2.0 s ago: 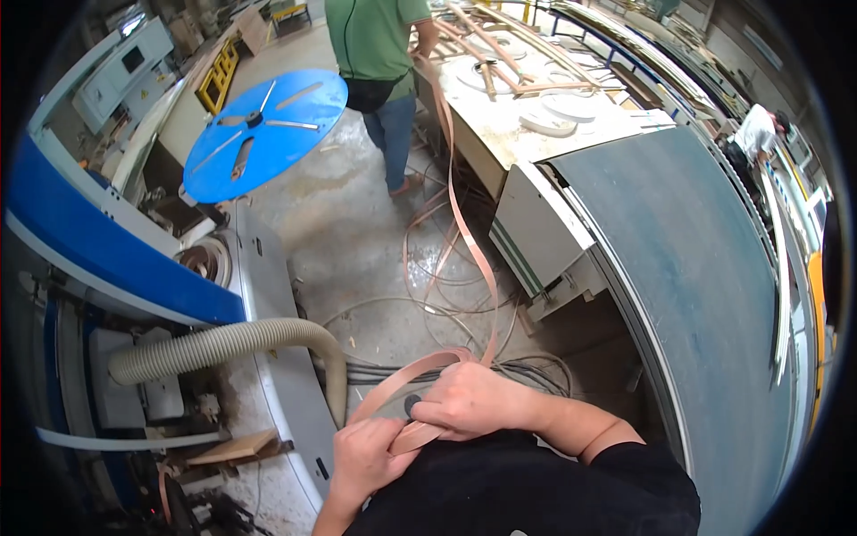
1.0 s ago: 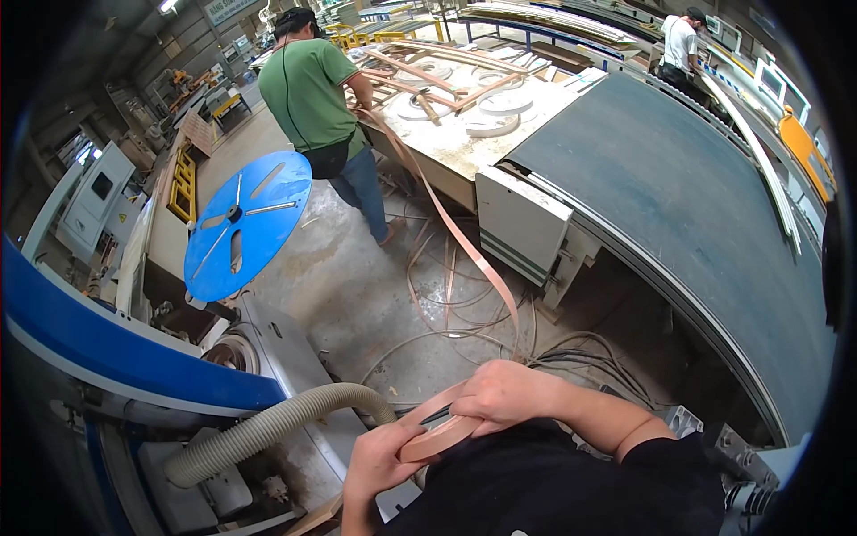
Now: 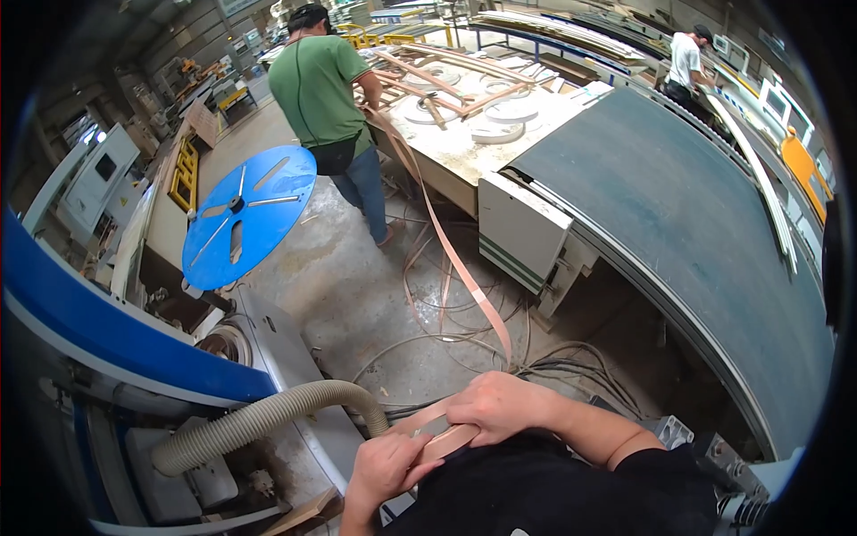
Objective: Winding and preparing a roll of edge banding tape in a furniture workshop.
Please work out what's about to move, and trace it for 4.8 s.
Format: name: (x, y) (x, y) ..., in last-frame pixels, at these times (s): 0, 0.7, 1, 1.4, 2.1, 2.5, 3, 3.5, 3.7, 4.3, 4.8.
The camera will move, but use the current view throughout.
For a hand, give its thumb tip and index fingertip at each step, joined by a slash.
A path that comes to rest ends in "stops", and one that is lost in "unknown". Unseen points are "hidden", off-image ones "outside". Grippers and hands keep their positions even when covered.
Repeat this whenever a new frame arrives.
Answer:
roll of pinkish-tan edge banding tape: (439, 426) (428, 427) (434, 423) (438, 424) (436, 411) (432, 411) (420, 405) (424, 418) (433, 409) (434, 406) (429, 413)
left hand: (443, 462)/(431, 440) (429, 479)/(413, 460) (453, 466)/(434, 447) (423, 469)/(412, 443) (452, 462)/(433, 435) (425, 464)/(409, 438) (407, 455)/(408, 435) (423, 465)/(411, 445) (438, 461)/(424, 434) (422, 445)/(419, 421) (423, 452)/(417, 422)

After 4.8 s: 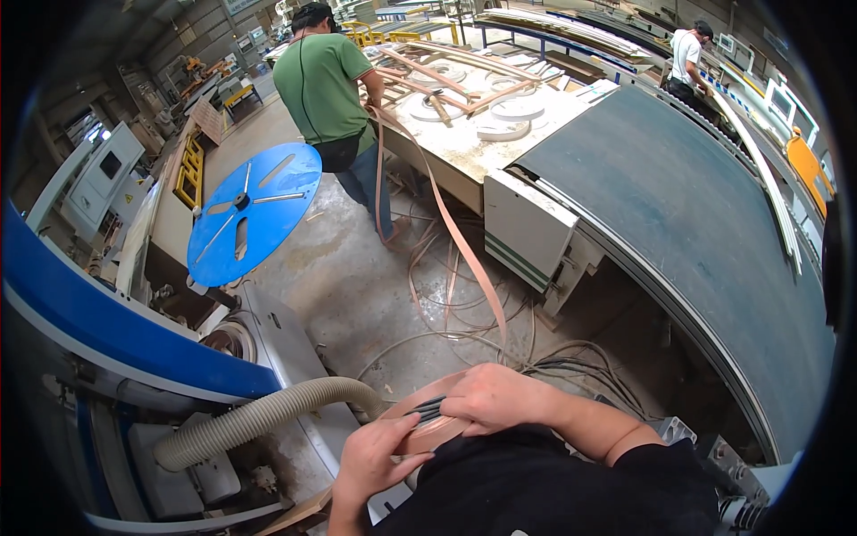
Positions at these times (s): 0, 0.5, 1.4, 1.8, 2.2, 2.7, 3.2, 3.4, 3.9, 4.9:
left hand: (424, 451)/(420, 420) (417, 451)/(415, 426) (441, 446)/(425, 426) (427, 456)/(412, 430) (411, 459)/(402, 444) (422, 455)/(418, 429) (420, 454)/(409, 423) (418, 460)/(413, 431) (432, 449)/(419, 424) (410, 459)/(403, 431)

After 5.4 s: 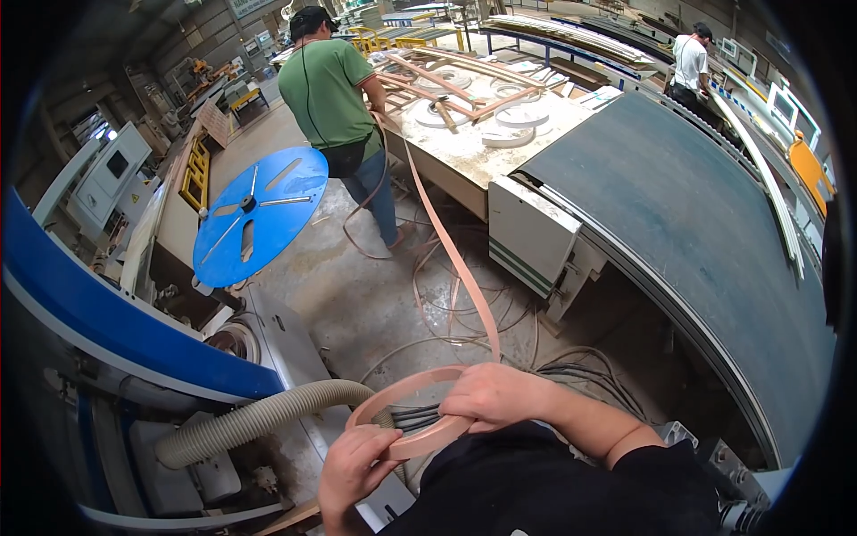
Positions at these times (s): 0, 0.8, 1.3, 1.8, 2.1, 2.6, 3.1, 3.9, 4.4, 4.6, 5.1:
roll of pinkish-tan edge banding tape: (412, 413) (433, 414) (427, 414) (430, 412) (427, 414) (420, 418) (423, 412) (430, 402) (429, 416) (426, 412) (417, 409)
left hand: (400, 460)/(399, 432) (431, 463)/(418, 422) (408, 461)/(410, 437) (438, 448)/(421, 436) (428, 452)/(412, 432) (419, 466)/(416, 442) (415, 456)/(413, 434) (411, 439)/(410, 423) (430, 445)/(407, 422) (427, 439)/(406, 409) (407, 442)/(403, 421)

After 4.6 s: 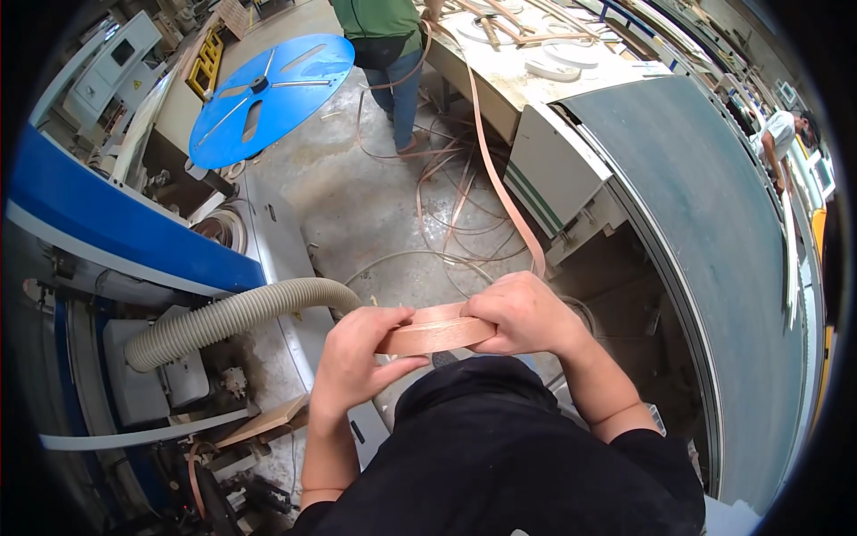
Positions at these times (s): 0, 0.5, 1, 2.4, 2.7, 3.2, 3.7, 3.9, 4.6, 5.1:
roll of pinkish-tan edge banding tape: (434, 328) (424, 323) (426, 325) (424, 319) (416, 333) (423, 340) (434, 321) (421, 327) stops
left hand: (429, 361)/(413, 322) (405, 362)/(406, 336) (410, 365)/(414, 339) (401, 366)/(412, 349) (376, 375)/(378, 355) (423, 389)/(411, 355) (393, 369)/(398, 342) (381, 366)/(386, 342) (350, 343)/(350, 316) (364, 356)/(358, 321)
right hand: (474, 338)/(481, 321) (469, 355)/(462, 321) (467, 350)/(464, 332) (459, 359)/(460, 343) (464, 358)/(466, 340) (462, 361)/(461, 341) (463, 359)/(456, 330) (468, 349)/(456, 323) (479, 356)/(464, 312) (482, 343)/(470, 316)

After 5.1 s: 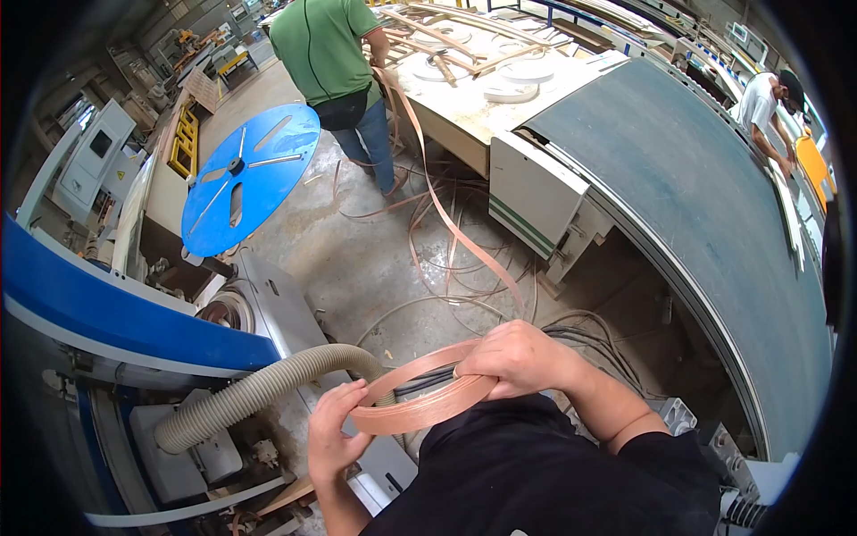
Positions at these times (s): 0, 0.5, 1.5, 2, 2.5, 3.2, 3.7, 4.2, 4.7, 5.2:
roll of pinkish-tan edge banding tape: (424, 386) (425, 391) (438, 383) (436, 383) (435, 391) (424, 389) (428, 393) (431, 386) (442, 388) (442, 388)
left hand: (378, 421)/(365, 392) (418, 435)/(391, 411) (437, 430)/(423, 398) (429, 417)/(416, 390) (408, 426)/(398, 406) (400, 413)/(383, 406) (408, 408)/(388, 413) (423, 403)/(408, 399) (409, 410)/(395, 407) (440, 410)/(418, 405)
right hand: (481, 393)/(463, 372) (467, 399)/(459, 381) (465, 400)/(472, 384) (469, 389)/(468, 374) (477, 389)/(478, 373) (462, 393)/(470, 379) (457, 394)/(460, 379) (460, 392)/(466, 381) (482, 384)/(491, 370) (479, 388)/(473, 375)

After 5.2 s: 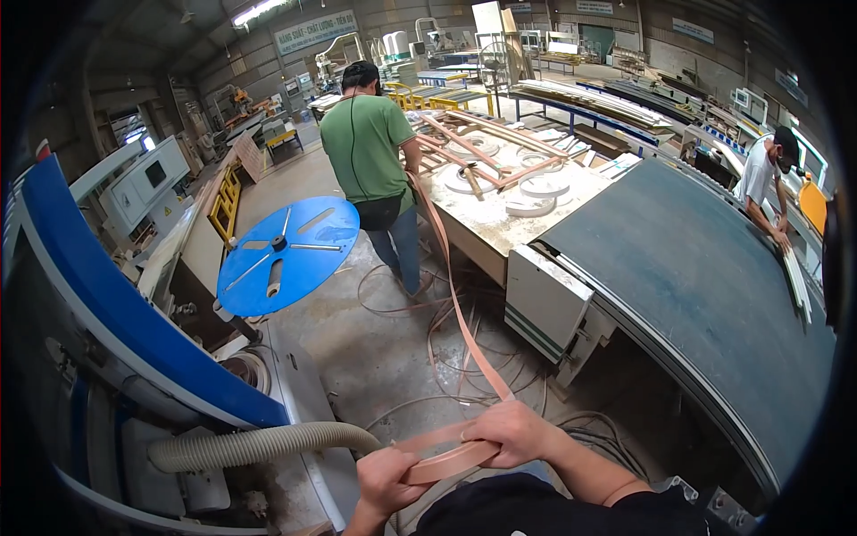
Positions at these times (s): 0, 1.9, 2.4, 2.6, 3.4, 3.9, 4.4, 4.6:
roll of pinkish-tan edge banding tape: (443, 450) (427, 448) (426, 452) (432, 449) (438, 368) (440, 372) (450, 384) (454, 387)
left hand: (439, 470)/(421, 463) (426, 490)/(421, 486) (411, 495)/(402, 492) (413, 494)/(399, 489) (387, 413)/(401, 413) (397, 414)/(402, 417) (395, 416)/(395, 399) (395, 415)/(401, 408)
right hand: (475, 454)/(471, 440) (461, 474)/(461, 462) (457, 466)/(480, 458) (460, 463)/(484, 458) (471, 333)/(481, 335) (475, 335)/(487, 337) (478, 352)/(487, 352) (480, 355)/(489, 354)

